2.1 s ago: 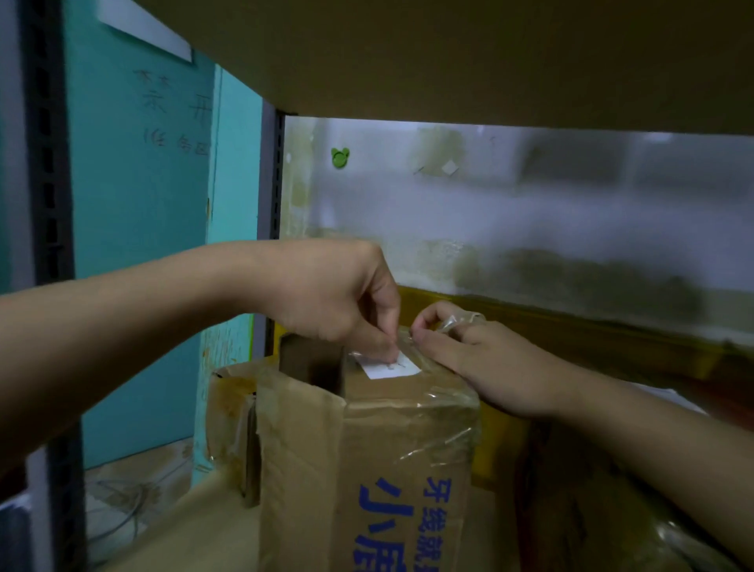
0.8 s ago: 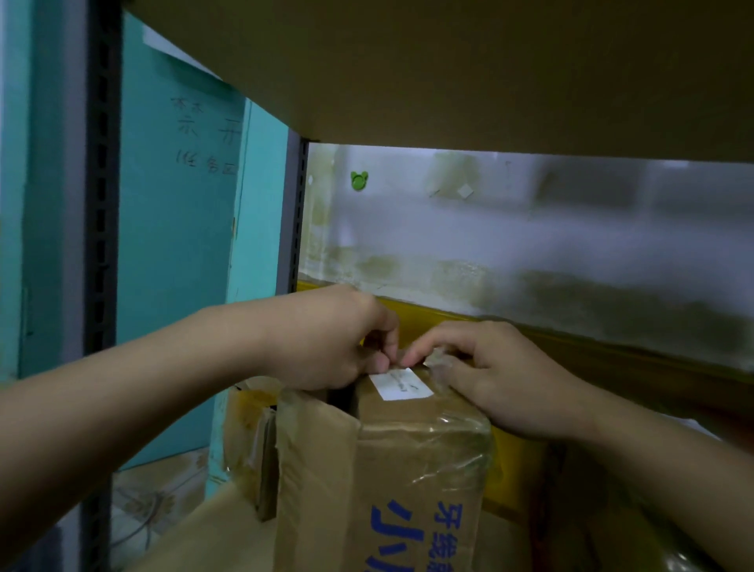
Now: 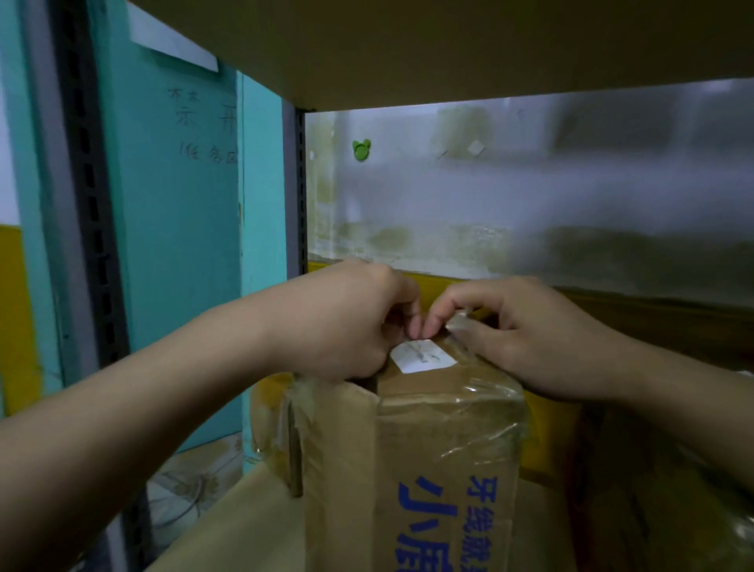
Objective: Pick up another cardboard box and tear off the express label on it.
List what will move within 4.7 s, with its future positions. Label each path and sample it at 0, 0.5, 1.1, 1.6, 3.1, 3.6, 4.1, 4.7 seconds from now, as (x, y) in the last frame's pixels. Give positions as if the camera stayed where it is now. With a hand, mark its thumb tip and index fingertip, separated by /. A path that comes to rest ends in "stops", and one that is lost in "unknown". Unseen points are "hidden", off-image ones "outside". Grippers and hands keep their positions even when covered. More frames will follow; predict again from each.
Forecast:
tall cardboard box with blue Chinese lettering: (412, 466) (409, 460) (396, 457) (397, 439) (413, 426) (413, 440) (433, 421) (424, 426)
crumpled scrap of clear tape: (461, 322) (457, 316) (460, 305) (462, 309) (487, 302) (513, 299) (491, 322) (492, 324)
left hand: (406, 329)/(418, 336) (388, 321)/(391, 333) (398, 334)/(410, 335) (438, 343)/(410, 331) (419, 347)/(426, 337) (423, 429)/(481, 355) (412, 331)/(434, 319) (451, 352)/(425, 326)
right hand: (436, 321)/(421, 336) (433, 315)/(419, 337) (446, 303)/(447, 326) (441, 303)/(448, 328) (450, 302)/(467, 322) (470, 322)/(452, 333) (448, 353)/(431, 328) (437, 359)/(436, 329)

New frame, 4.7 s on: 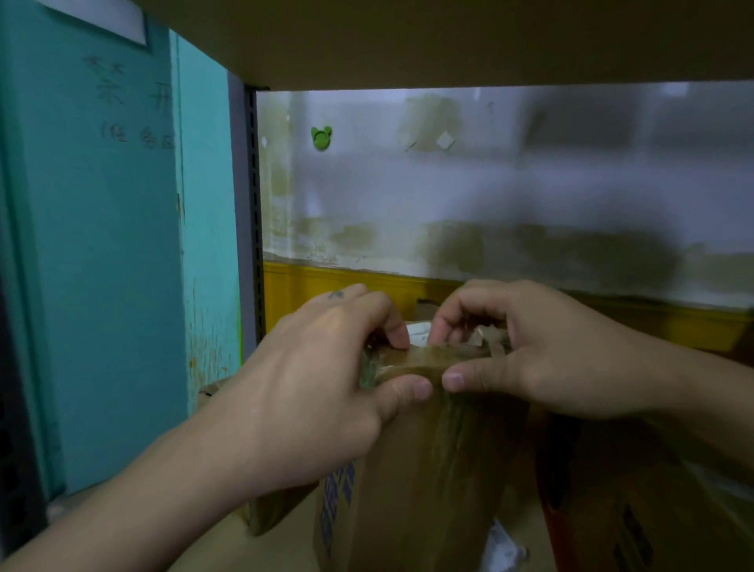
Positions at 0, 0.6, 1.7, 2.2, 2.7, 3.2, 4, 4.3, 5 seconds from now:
tall cardboard box with blue Chinese lettering: (418, 466) (417, 456) (404, 441) (406, 446) (403, 449) (405, 449) (405, 437) (409, 436) (408, 443)
crumpled scrap of clear tape: (489, 340) (479, 340) (500, 325) (513, 348) hidden hidden hidden hidden hidden
left hand: (448, 377)/(413, 343) (467, 403)/(426, 341) (425, 323)/(448, 332) (422, 327)/(444, 337) (425, 329)/(452, 339) (415, 333)/(427, 345) (444, 331)/(452, 333) (458, 324)/(461, 325) (445, 326)/(441, 329)
right hand: (428, 381)/(425, 347) (440, 386)/(440, 359) (460, 386)/(428, 343) (487, 317)/(464, 353) (442, 331)/(458, 341) (448, 329)/(417, 339) (453, 319)/(428, 303) (458, 317)/(428, 315) (452, 323)/(426, 334)

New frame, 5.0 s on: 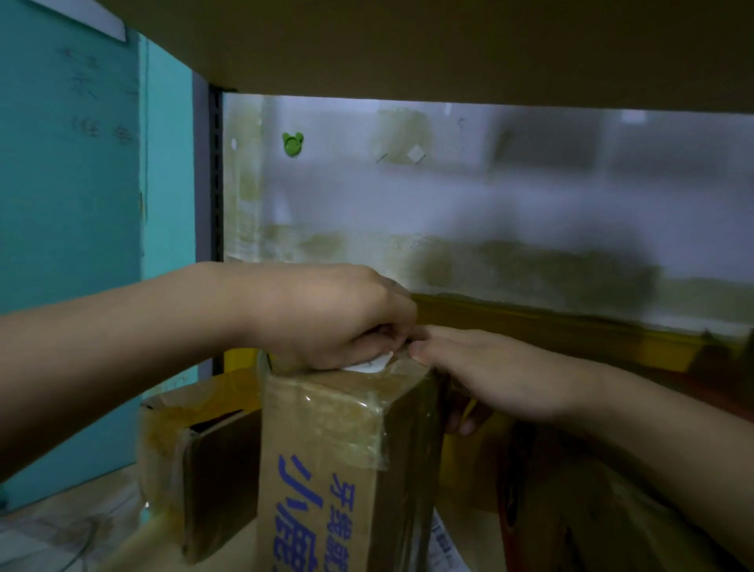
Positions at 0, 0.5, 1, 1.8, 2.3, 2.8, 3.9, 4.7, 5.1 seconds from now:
tall cardboard box with blue Chinese lettering: (350, 466) (348, 469) (349, 468) (347, 471) (343, 482) (343, 483) (339, 517) (326, 537) outside
left hand: (396, 341)/(392, 344) (395, 345)/(397, 346) (382, 334)/(405, 337) (389, 338)/(385, 346) (393, 339)/(383, 345) (354, 333)/(363, 346) (357, 339)/(354, 333) (285, 410)/(278, 408) (253, 428)/(254, 440)
right hand: (403, 338)/(378, 349) (398, 337)/(377, 345) (404, 335)/(401, 310) (399, 337)/(393, 316) (399, 335)/(395, 310) (399, 339)/(397, 310) (392, 330)/(395, 303) (392, 335)/(364, 336) (370, 417)/(345, 374)

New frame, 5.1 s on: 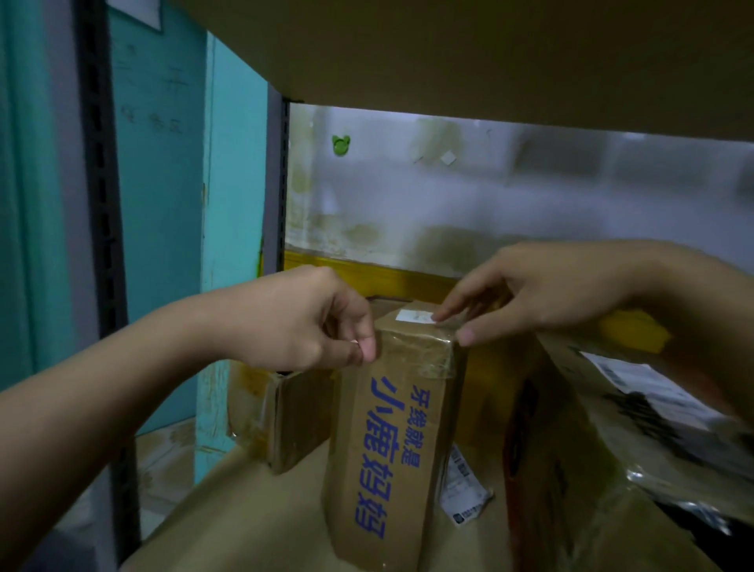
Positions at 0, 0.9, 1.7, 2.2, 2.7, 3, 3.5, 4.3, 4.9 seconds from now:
tall cardboard box with blue Chinese lettering: (395, 436) (399, 422) (414, 408) (412, 434) (410, 410) (406, 417) (408, 428) (406, 396) (411, 410)
left hand: (367, 356)/(375, 360) (408, 312)/(417, 313) (446, 318)/(447, 318) (420, 307)/(444, 313) (418, 309)/(446, 303) (422, 303)/(443, 307) (415, 310)/(436, 313) (415, 304)/(418, 313) (419, 305)/(420, 304)
right hand: (456, 343)/(424, 325) (422, 314)/(413, 294) (440, 298)/(451, 320) (445, 312)/(448, 317) (450, 315)/(443, 305) (451, 311)/(437, 297) (448, 311)/(433, 306) (442, 305)/(429, 307) (450, 310)/(438, 311)

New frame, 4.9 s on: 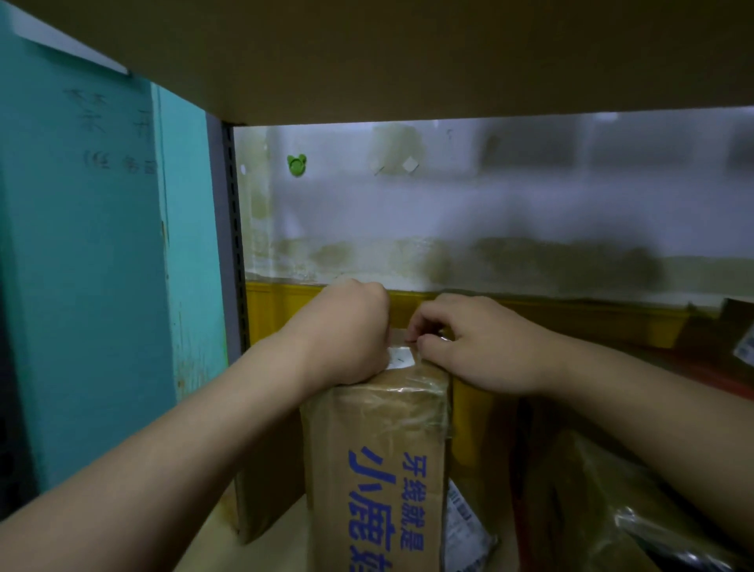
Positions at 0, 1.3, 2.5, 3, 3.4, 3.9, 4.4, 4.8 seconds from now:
left hand: (378, 331)/(382, 330) (366, 336)/(397, 335) (361, 335)/(382, 339) (357, 339)/(381, 345) (379, 336)/(382, 343) (377, 328)/(385, 337) (368, 333)/(390, 340) (372, 328)/(391, 336)
right hand: (412, 334)/(402, 336) (405, 330)/(394, 329) (404, 331)/(391, 331) (401, 332)/(388, 331) (396, 330)/(381, 332) (404, 330)/(390, 334) stops

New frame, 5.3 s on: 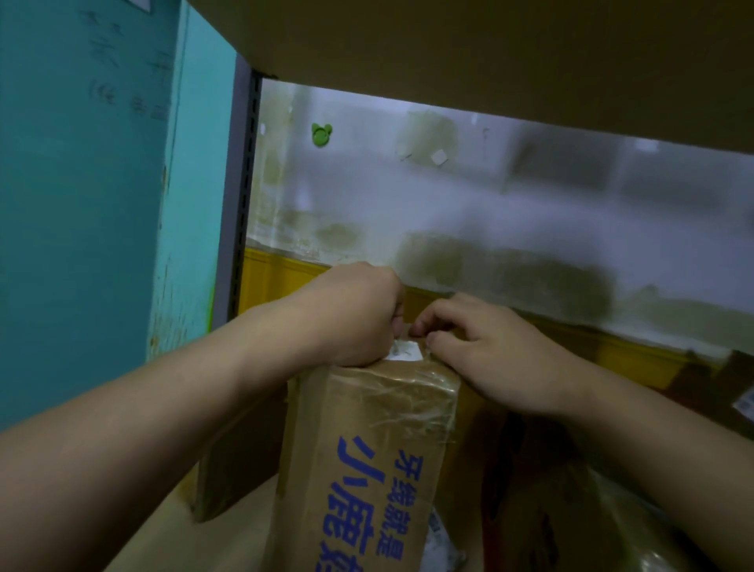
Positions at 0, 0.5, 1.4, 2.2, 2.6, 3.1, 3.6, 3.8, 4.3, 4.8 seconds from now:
left hand: (388, 318)/(399, 326) (372, 318)/(402, 327) (395, 316)/(384, 317) (392, 325)/(392, 325) (387, 330)/(386, 329) (393, 325)/(385, 328) (399, 326)/(397, 330) (400, 321)/(395, 324) (400, 327)/(396, 329) (397, 322)/(391, 326)

